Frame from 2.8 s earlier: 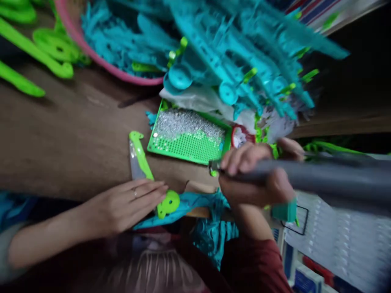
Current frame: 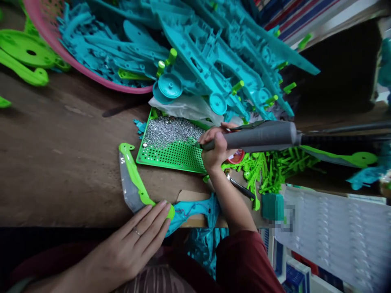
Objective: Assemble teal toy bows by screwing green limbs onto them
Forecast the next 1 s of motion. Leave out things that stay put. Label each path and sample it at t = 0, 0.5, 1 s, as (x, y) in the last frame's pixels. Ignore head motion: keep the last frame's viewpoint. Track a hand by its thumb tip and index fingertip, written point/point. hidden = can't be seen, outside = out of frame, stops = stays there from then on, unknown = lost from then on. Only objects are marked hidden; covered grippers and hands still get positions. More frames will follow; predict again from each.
gray electric screwdriver: (257, 138) (236, 247) (307, 220)
left hand: (153, 246)/(171, 221) (154, 248)/(167, 231) (153, 251)/(168, 231)
right hand: (218, 130)/(215, 126) (129, 248)/(133, 206) (171, 197)/(167, 185)

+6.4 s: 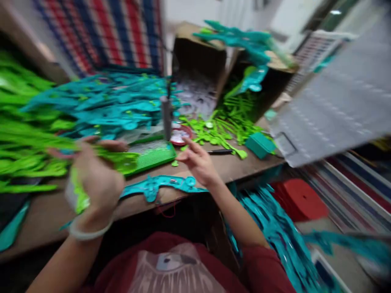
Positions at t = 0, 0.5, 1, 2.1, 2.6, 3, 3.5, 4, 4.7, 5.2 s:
green limb base half: (101, 155) (140, 179) (150, 217) (150, 181) (143, 232) (146, 235) (147, 236) (145, 240) (139, 188) (152, 183)
left hand: (126, 145)/(134, 146) (162, 184)/(160, 193) (166, 214)/(165, 229) (151, 204)/(150, 206) (159, 233)/(160, 231) (167, 234)/(156, 242) (167, 235)/(167, 233) (172, 219)/(163, 235) (147, 194)/(150, 203) (158, 200)/(158, 210)
right hand: (182, 154)/(178, 138) (162, 189)/(159, 186) (159, 189)/(159, 192) (149, 202)/(145, 193) (158, 214)/(157, 218) (161, 219)/(161, 220) (163, 219)/(162, 219) (163, 212)/(160, 214) (165, 202)/(164, 197) (158, 184)/(157, 188)

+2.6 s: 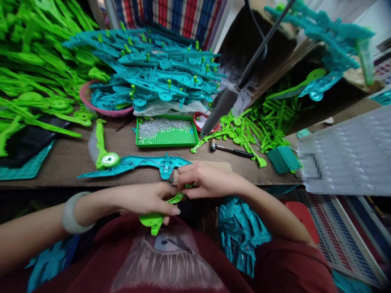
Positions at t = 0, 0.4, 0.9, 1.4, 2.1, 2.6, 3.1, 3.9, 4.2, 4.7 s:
green limb base half: (166, 205) (168, 209) (168, 210) (166, 213) (167, 162) (183, 161) (183, 176) (189, 167) (192, 170) (203, 175)
left hand: (184, 211)/(180, 209) (191, 215)/(176, 218) (188, 215)/(185, 213) (194, 202)/(182, 213) (175, 170)/(174, 180) (184, 179)/(180, 188) (187, 181)/(188, 186) (188, 179)/(184, 190) (189, 181)/(188, 189) (196, 183)/(196, 187)
right hand: (184, 193)/(183, 197) (184, 199)/(184, 200) (185, 199)/(187, 199) (185, 193)/(182, 193) (189, 183)/(188, 178) (190, 164)/(188, 168) (194, 165)/(190, 169) (194, 171)/(191, 171) (196, 175)/(193, 174) (204, 177)/(203, 170)

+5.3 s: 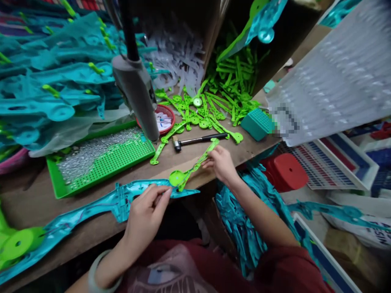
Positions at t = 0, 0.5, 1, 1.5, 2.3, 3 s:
green limb base half: (193, 168) (188, 169) (187, 169) (185, 170) stops
left hand: (172, 190)/(173, 189) (167, 189)/(165, 196) (170, 195)/(171, 199) (170, 195)/(169, 199) (171, 195)/(169, 202) (160, 186)/(159, 193)
right hand: (208, 149)/(211, 148) (193, 167)/(191, 164) (187, 177)/(187, 179) (183, 177)/(186, 179) (184, 176)/(185, 178) (179, 185)/(178, 185)

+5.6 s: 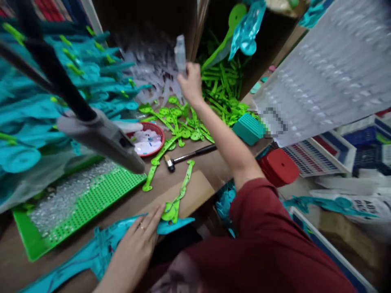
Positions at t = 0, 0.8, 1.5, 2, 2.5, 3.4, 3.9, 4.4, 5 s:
green limb base half: (181, 192) (183, 195) (181, 196) (181, 194) (179, 199) (179, 199) hidden hidden (178, 205)
translucent plastic blade: (180, 55) (207, 176) (186, 210) (184, 217) (230, 165) (184, 203) stops
green limb cover half: hidden hidden hidden hidden hidden hidden hidden (211, 161) (207, 184)
left hand: (152, 236)/(162, 223) (162, 238)/(166, 222) (159, 236)/(167, 223) (162, 242)/(166, 224) (156, 241)/(165, 224) (155, 246)/(170, 229) unknown
right hand: (181, 82)/(183, 81) (209, 184)/(203, 179) (192, 194)/(182, 195) (197, 205)/(181, 198) (217, 174)/(209, 172) (187, 206)/(183, 186) (193, 101)/(196, 101) (214, 143)/(205, 148) (201, 213)/(193, 190)

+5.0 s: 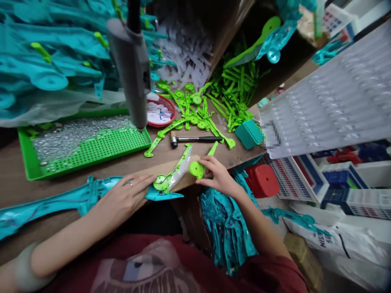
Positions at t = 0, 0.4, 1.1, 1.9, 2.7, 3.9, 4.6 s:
green limb base half: (173, 173) (162, 191) hidden hidden hidden hidden hidden
translucent plastic blade: (180, 171) (180, 171) (180, 171) (180, 171) (180, 175) (175, 177) (178, 175)
green limb cover half: (205, 160) (175, 168) (175, 170) (175, 170) (177, 167) (174, 167) (173, 170)
left hand: (149, 195)/(153, 190) (149, 197)/(153, 190) (142, 197)/(151, 194) (136, 198)/(158, 184) (179, 172)/(175, 178) (173, 178)/(176, 179) (170, 179)/(174, 178)
right hand: (193, 184)/(191, 163) (164, 196)/(162, 174) (190, 148)/(188, 141) (185, 146)/(190, 146) (187, 146)/(190, 144) (171, 168)/(176, 168) (183, 145)/(183, 153)

